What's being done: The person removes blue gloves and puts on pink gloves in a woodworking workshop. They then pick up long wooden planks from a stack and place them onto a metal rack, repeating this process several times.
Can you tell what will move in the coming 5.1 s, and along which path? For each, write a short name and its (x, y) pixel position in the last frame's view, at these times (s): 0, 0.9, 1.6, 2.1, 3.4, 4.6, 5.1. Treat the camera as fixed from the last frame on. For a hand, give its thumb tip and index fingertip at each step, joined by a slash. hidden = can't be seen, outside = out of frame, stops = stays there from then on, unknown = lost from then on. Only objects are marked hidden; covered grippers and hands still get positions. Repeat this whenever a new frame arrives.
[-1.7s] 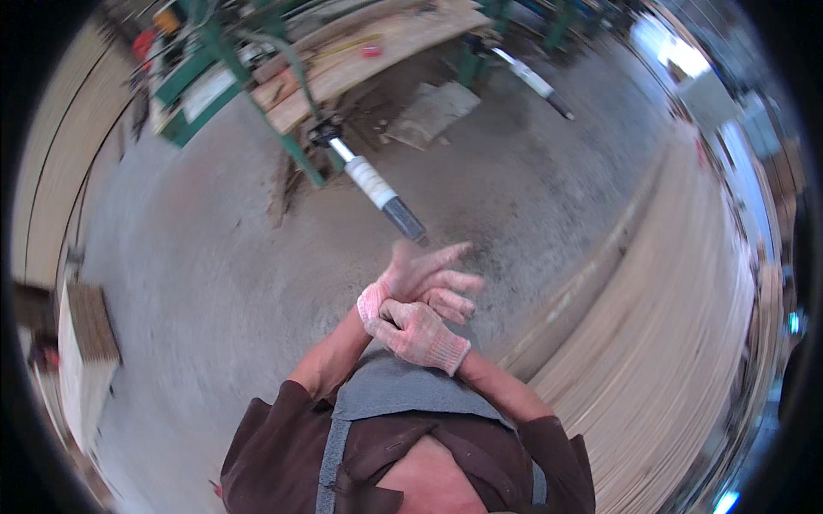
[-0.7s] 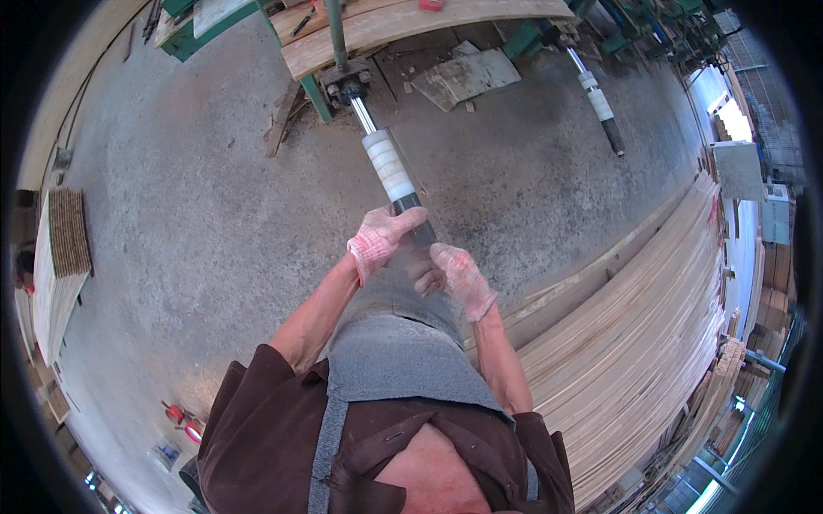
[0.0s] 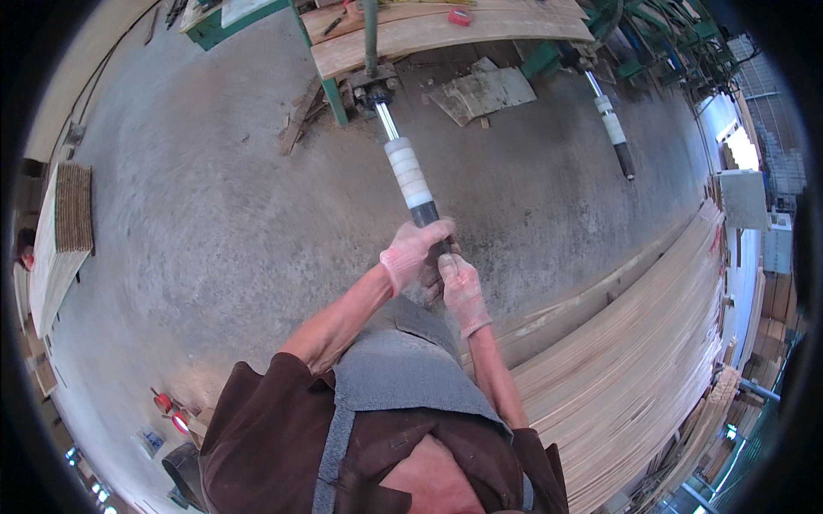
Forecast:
left hand: (451, 225)/(448, 228) (455, 235)/(441, 234) (441, 227)/(457, 225) (450, 221)/(455, 227) (434, 219)/(456, 221) (384, 279)/(402, 289) (563, 236)/(560, 249)
right hand: (442, 259)/(436, 263) (443, 258)/(434, 265) (444, 257)/(436, 268) (441, 264)/(450, 261) (442, 263)/(450, 262) (575, 256)/(564, 253) (646, 263)/(640, 267)

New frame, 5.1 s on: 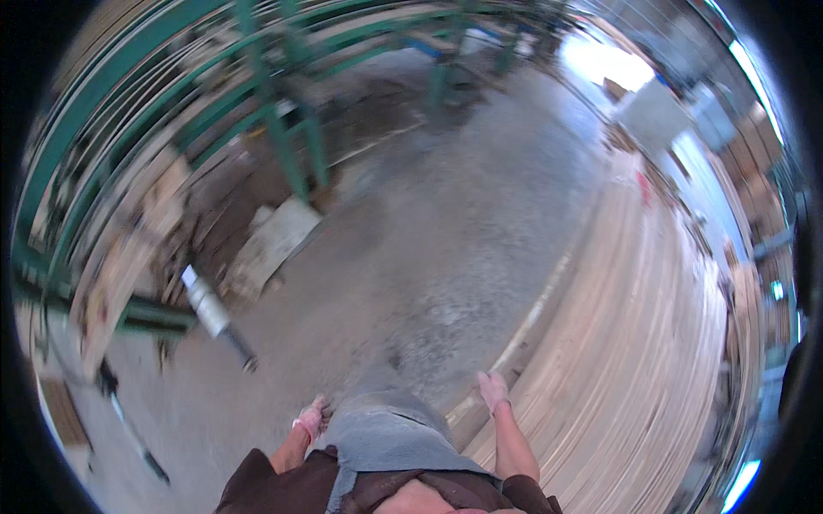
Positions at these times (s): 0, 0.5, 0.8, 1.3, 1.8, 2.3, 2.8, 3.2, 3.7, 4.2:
left hand: (322, 394)/(335, 402) (454, 259)/(454, 272) (518, 210)/(514, 219) (577, 120)/(573, 124) (585, 104)/(584, 109) (599, 83)/(597, 85) (597, 57)/(597, 60) (610, 47)/(609, 49) stops
right hand: (480, 372)/(480, 376) (566, 321)/(560, 326) (606, 206)/(599, 210) (628, 200)/(627, 210) (629, 139)/(629, 144) (634, 112)/(634, 115) (628, 81)/(625, 83) (619, 51)/(616, 53) stops

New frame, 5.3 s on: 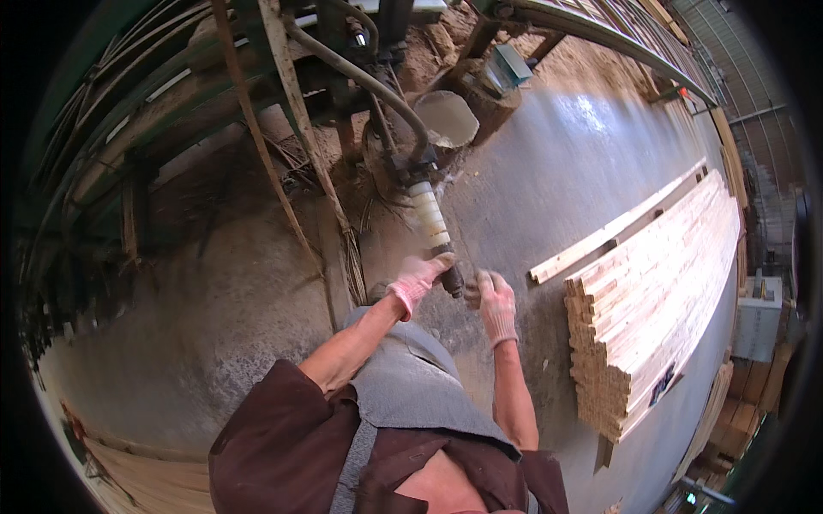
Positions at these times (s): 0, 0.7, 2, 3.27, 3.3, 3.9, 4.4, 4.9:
long thin wooden plank: (633, 216) (633, 216) (633, 216) (633, 216) (633, 216) (609, 233) (669, 172) (698, 133)
left hand: (454, 253)/(449, 260) (421, 267)/(425, 274) (456, 255)/(457, 256) (518, 236)/(501, 233) (529, 235)/(515, 228) (557, 228)/(558, 223) (617, 185)/(610, 203) (630, 127)/(623, 138)
right hand: (483, 273)/(479, 270) (479, 261)/(478, 260) (456, 292)/(452, 298) (555, 297)/(548, 303) (553, 295)/(547, 302) (546, 272)/(541, 278) (591, 208)/(582, 214) (639, 157)/(630, 154)

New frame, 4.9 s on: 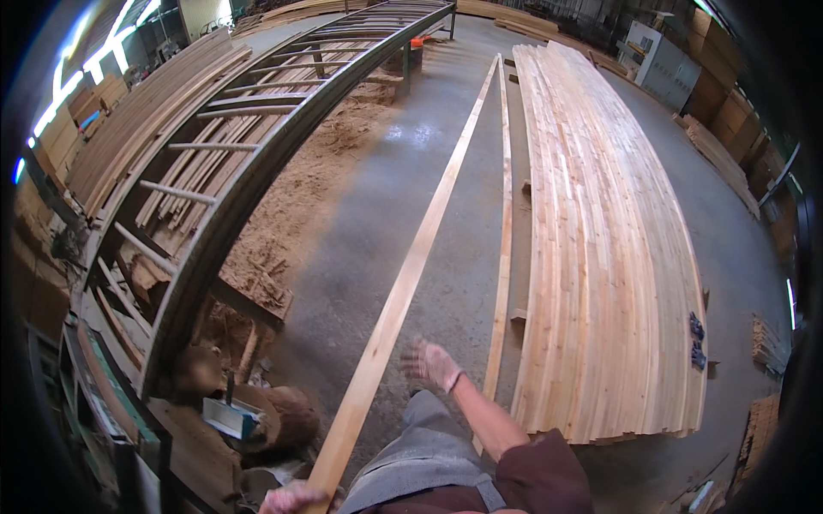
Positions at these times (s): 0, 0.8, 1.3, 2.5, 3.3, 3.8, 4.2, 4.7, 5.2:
long thin wooden plank: (444, 190) (390, 98) (407, 92) (338, 69) (313, 88) (208, 150) (141, 223) stops
left hand: (325, 487)/(338, 496) (342, 217)/(343, 229) (280, 279)/(277, 278) (230, 283)/(221, 285) (249, 151)/(228, 144) (254, 174)/(241, 196) (375, 245)/(390, 251) (414, 269)/(412, 269) (437, 280)/(431, 276)
right hand: (419, 339)/(406, 349) (317, 267)/(311, 273) (391, 142)/(379, 158) (308, 99)/(304, 106) (269, 111)/(267, 121) (220, 115)/(219, 124) (211, 162)/(215, 168) (262, 297)/(264, 296) (350, 399)/(351, 401)

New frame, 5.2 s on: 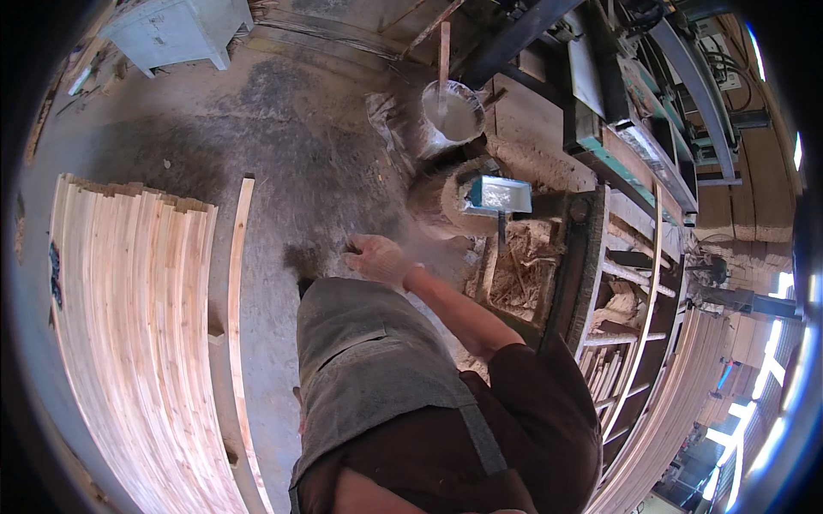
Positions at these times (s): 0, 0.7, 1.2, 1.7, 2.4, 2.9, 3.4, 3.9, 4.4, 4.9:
bundle of long wooden planks: hidden hidden hidden hidden (139, 320) (127, 317) (117, 363) (76, 373) (176, 413) (247, 457)
left hand: (291, 391)/(302, 390) (204, 289)/(217, 288) (236, 304)/(254, 296) (204, 254)/(216, 247) (137, 231)/(146, 226) (121, 239)/(135, 233) (124, 240)/(136, 230) (52, 252)/(69, 236) (209, 87)/(225, 90) (322, 128)/(337, 126)
right hand: (354, 257)/(354, 253) (342, 156)/(343, 159) (167, 156)/(174, 156) (128, 198)/(127, 190) (133, 200)/(140, 197) (131, 203)/(134, 201) (122, 210)/(135, 212) (83, 176)/(95, 170) (163, 355)/(192, 347) (251, 416)/(265, 407)

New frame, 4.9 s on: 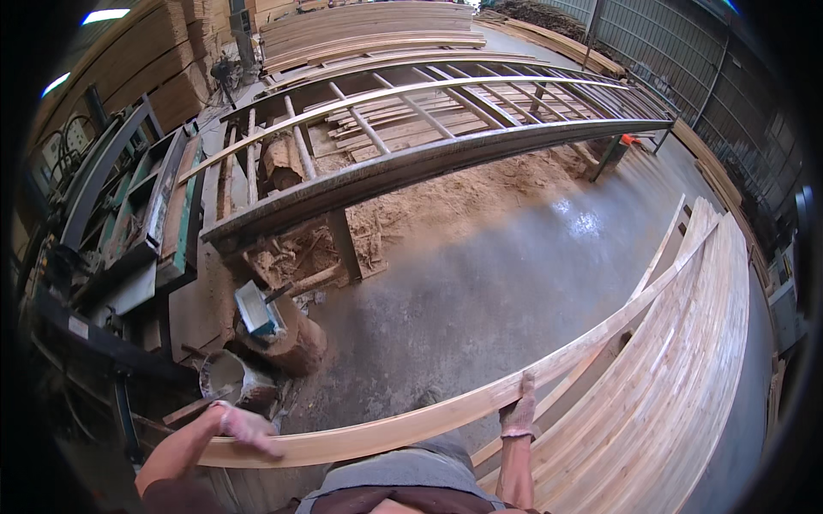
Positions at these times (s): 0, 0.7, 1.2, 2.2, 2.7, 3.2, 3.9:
bundle of long wooden planks: (572, 351) (482, 196) (488, 178) (586, 177) (623, 186) (630, 192) (638, 166)
left hand: (281, 453)/(278, 447) (328, 196)/(332, 201) (326, 161)/(331, 169) (407, 135)/(399, 144) (563, 182)/(550, 190) (568, 180)/(556, 187) (550, 153)/(547, 155)
right hand: (531, 374)/(519, 369) (418, 184)/(411, 189) (488, 166)/(475, 178) (547, 186)/(536, 193) (549, 188)/(543, 197) (613, 210)/(598, 206) (631, 171)/(616, 163)

